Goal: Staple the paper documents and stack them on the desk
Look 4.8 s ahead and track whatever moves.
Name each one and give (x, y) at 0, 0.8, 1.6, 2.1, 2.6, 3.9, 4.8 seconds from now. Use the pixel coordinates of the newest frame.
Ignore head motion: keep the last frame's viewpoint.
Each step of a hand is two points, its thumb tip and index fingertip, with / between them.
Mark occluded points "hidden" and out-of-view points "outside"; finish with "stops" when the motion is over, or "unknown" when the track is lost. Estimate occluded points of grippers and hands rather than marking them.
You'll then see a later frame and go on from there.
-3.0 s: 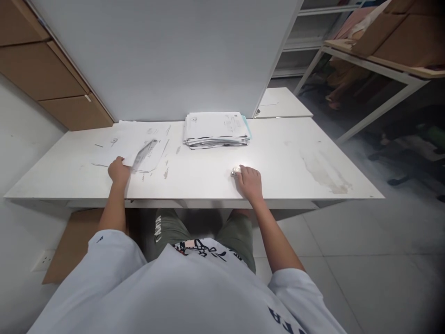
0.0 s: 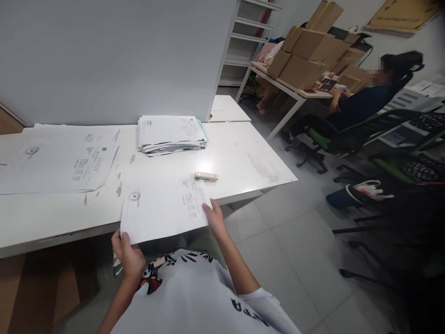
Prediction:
white printed document set: (165, 210) (170, 198) (152, 186) (161, 92) (173, 132) stops
white printed document set: (56, 162) (56, 162) (56, 162) (56, 162) (56, 162) (60, 166) (141, 180)
left hand: (125, 232)/(124, 230) (146, 219)/(144, 218) (152, 203)/(152, 201) (157, 97)/(159, 100) (175, 134)/(176, 147) (98, 187)/(89, 184) (175, 194)/(175, 196)
right hand: (203, 205)/(203, 201) (204, 169)/(198, 170) (204, 171)/(201, 175) stops

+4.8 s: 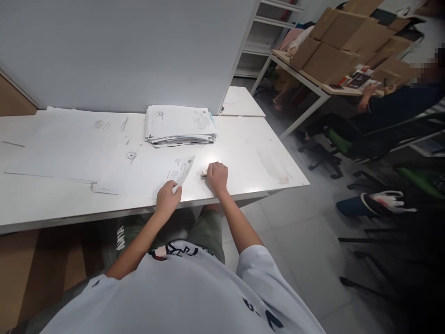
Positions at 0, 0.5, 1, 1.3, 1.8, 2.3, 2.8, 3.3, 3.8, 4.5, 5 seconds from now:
white printed document set: (145, 171) (147, 174) (141, 178) (138, 178) (152, 191) (151, 190) (154, 194) (166, 194) (163, 196) (171, 192) (176, 187)
left hand: (178, 187)/(178, 189) (184, 198)/(185, 194) (174, 203)/(181, 193) (172, 194)/(175, 195) (196, 211)/(195, 196) (147, 218)/(145, 200) (135, 222)/(136, 203) (136, 222)/(150, 202) (138, 225)/(148, 207) (143, 223)/(153, 205) (153, 216)/(162, 199)
right hand: (211, 165)/(209, 171) (211, 164)/(208, 170) (211, 166)/(208, 171) (211, 167)/(208, 172) (205, 195)/(201, 198) (201, 202)/(202, 201) (199, 206)/(201, 199) (210, 203)/(209, 195) (210, 204)/(205, 196) (216, 200)/(211, 192) (217, 181)/(208, 172)

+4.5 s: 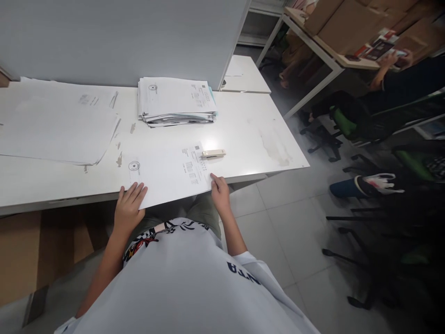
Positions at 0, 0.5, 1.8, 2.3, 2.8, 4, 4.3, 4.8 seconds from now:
white printed document set: (167, 173) (173, 168) (167, 189) (155, 112) (175, 105) (167, 113) stops
white form with round emblem: hidden hidden hidden hidden (38, 132) (23, 157) (111, 135) (145, 193)
white printed sheet: hidden hidden hidden hidden hidden hidden (110, 210) (153, 221)
left hand: (140, 204)/(150, 187) (150, 198)/(159, 181) (130, 220)/(142, 199) (86, 158)/(65, 144) (97, 153)/(99, 155) unknown
right hand: (213, 181)/(208, 174) (215, 163)/(206, 154) (205, 192)/(202, 193) (191, 123)/(193, 126) (195, 96)/(198, 104) (118, 154)/(108, 138) (177, 129)/(177, 114) (176, 161)/(170, 150)

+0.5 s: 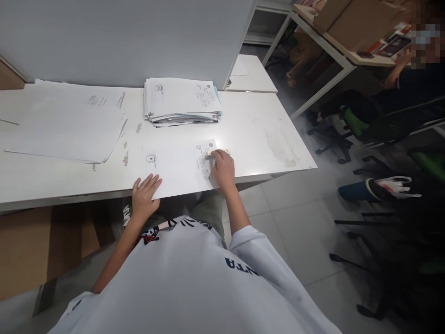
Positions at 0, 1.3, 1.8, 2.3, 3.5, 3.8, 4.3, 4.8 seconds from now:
white printed document set: (177, 168) (168, 190) (149, 113) (168, 105) (180, 105) stops
white form with round emblem: hidden hidden hidden (51, 132) (38, 155) (119, 134) (149, 192) (153, 193)
white printed sheet: hidden hidden hidden hidden hidden (116, 207) (157, 219) hidden
left hand: (155, 196)/(163, 181) (135, 218)/(146, 198) (95, 156)/(75, 143) (105, 152)/(106, 153) unknown
right hand: (219, 163)/(210, 154) (208, 192)/(206, 193) (196, 123)/(198, 127) (200, 97)/(203, 104) (125, 153)/(116, 137) (182, 129)/(182, 114) (181, 160)/(175, 150) (180, 160)/(182, 146)

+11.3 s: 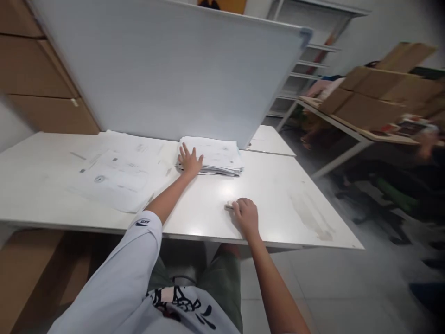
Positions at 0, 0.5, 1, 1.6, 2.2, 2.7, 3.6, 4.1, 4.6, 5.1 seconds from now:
white forms with QR code: (115, 184) (126, 206) (154, 225) (182, 245) (205, 238) (190, 239) (187, 185) (190, 191) (188, 199) (193, 190)
single white form with QR code: hidden hidden hidden hidden (111, 213) (115, 171) stops
left hand: (201, 156)/(195, 149) (158, 230)/(162, 225) (171, 270)/(184, 265) (133, 248)/(141, 244) (54, 230)/(69, 217) (117, 203)/(125, 202) (148, 190)/(137, 172) (148, 204)/(152, 196) (147, 202)/(141, 195) (157, 195)/(147, 188)
right hand: (234, 202)/(233, 206) (237, 205)/(236, 205) (193, 254)/(186, 256) (219, 265)/(216, 258) (238, 261)/(237, 255) (225, 254)/(229, 243) (228, 206)/(234, 201) (225, 212)/(228, 206) (230, 212)/(233, 208) (231, 216)/(241, 201)

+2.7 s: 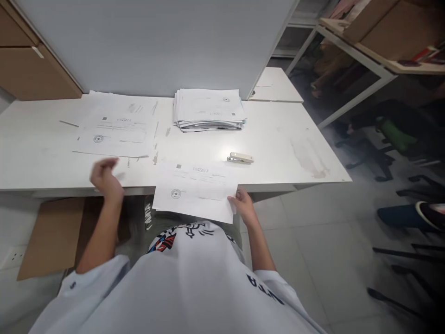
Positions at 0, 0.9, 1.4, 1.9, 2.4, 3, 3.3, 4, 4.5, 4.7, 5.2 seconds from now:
white forms with QR code: (196, 189) (187, 141) (191, 149) (190, 156) (194, 147) (194, 153) (193, 150) (192, 151) (181, 153) (179, 177) (200, 168)
left hand: (122, 165)/(129, 164) (149, 147)/(134, 131) (152, 163)/(154, 156) (151, 161)/(143, 155) (159, 154)/(147, 148) (154, 153)/(143, 148) (142, 150)/(139, 153) (148, 143)/(141, 141) (145, 158)/(138, 153) (146, 171)/(142, 169) (168, 161)/(166, 158)
right hand: (227, 197)/(230, 189) (230, 155)/(235, 151) (226, 163)/(229, 158) (231, 161)/(233, 158) (232, 165)/(242, 151) (235, 159)/(242, 155) (237, 157)/(241, 155) (239, 156)/(238, 159) (232, 159)/(231, 159) (218, 169)/(220, 166) (238, 169)/(238, 165)

